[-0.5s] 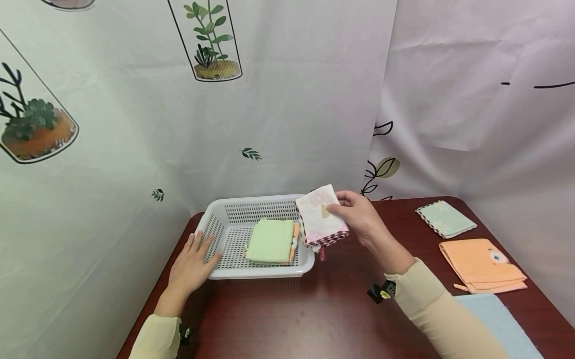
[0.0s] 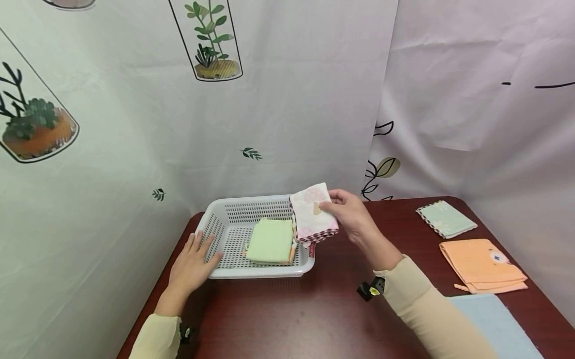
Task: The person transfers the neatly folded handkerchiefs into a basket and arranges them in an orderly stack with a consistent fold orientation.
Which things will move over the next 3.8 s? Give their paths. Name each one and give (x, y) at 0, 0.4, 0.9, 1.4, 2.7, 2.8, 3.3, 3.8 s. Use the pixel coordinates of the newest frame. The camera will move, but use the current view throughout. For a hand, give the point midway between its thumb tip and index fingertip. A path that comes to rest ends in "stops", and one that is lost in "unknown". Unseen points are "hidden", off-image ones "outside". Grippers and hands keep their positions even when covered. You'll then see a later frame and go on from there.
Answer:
white and pink handkerchief with checkered trim: (314, 213) (309, 212) (304, 213) (295, 215) (272, 222) (271, 222) (262, 226) (272, 237)
right hand: (317, 202) (313, 201) (308, 201) (300, 204) (275, 214) (273, 215) (266, 220) (281, 219)

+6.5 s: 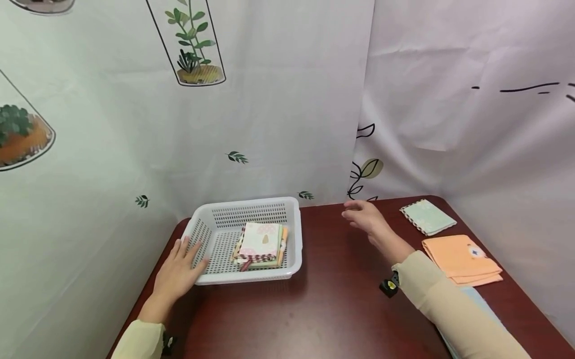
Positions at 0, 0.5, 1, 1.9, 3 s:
right hand: (341, 211) (353, 212) (364, 214) (390, 226) (429, 249)

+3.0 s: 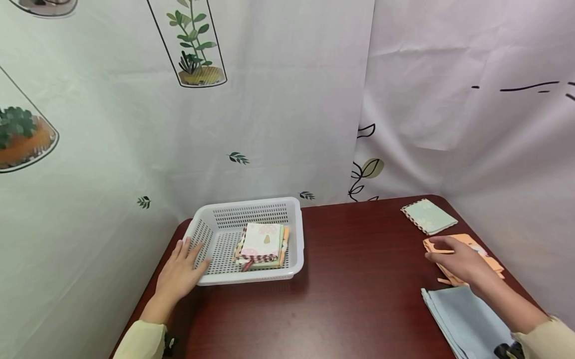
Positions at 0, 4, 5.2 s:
light blue folded handkerchief: (468, 323) (455, 280) (429, 262)
right hand: (430, 248) (467, 261) (436, 248)

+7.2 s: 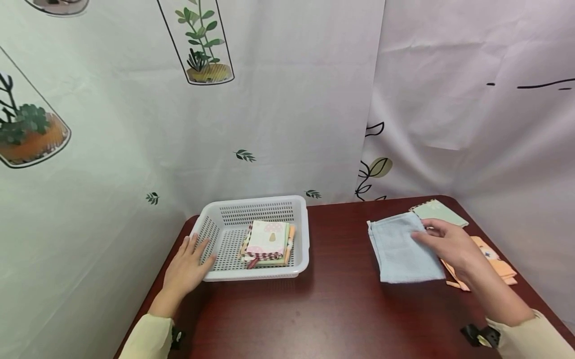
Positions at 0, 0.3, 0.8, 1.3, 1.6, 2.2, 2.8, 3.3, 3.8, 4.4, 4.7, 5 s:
light blue folded handkerchief: (404, 248) (398, 247) (388, 244) (376, 240) (370, 239) (358, 237) (348, 233) (340, 231) (333, 228) (320, 224) (314, 220) (307, 218)
right hand: (414, 233) (407, 232) (394, 229) (383, 225) (376, 224) (364, 221) (355, 218) (348, 215) (341, 212) (330, 209) (322, 206) (315, 204)

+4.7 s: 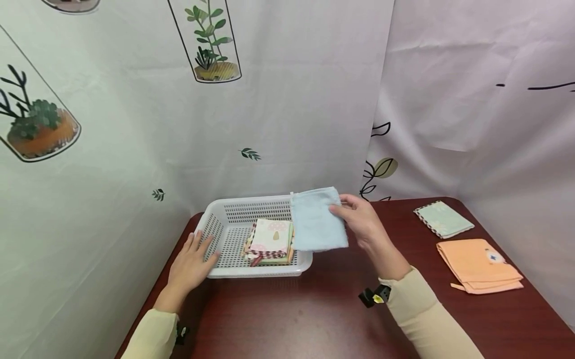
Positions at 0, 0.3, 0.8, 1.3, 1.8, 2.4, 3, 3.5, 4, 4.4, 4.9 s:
light blue folded handkerchief: (318, 219) (311, 217) (300, 216) (291, 214) (280, 212) (266, 214) (254, 215) (249, 219) (261, 228) (268, 235) (268, 235)
right hand: (327, 205) (319, 204) (308, 202) (299, 200) (287, 199) (274, 201) (262, 203) (256, 209) (266, 216) (278, 211) (290, 204)

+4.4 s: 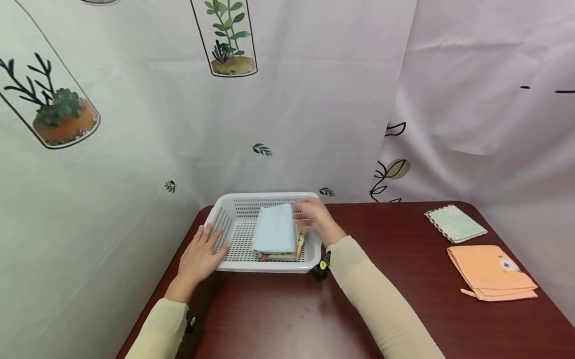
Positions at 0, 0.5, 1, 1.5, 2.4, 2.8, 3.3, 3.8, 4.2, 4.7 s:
right hand: (288, 208) (300, 202) (310, 199) (319, 198) (342, 201) (355, 205) (372, 211) (384, 215) (394, 218) (406, 222)

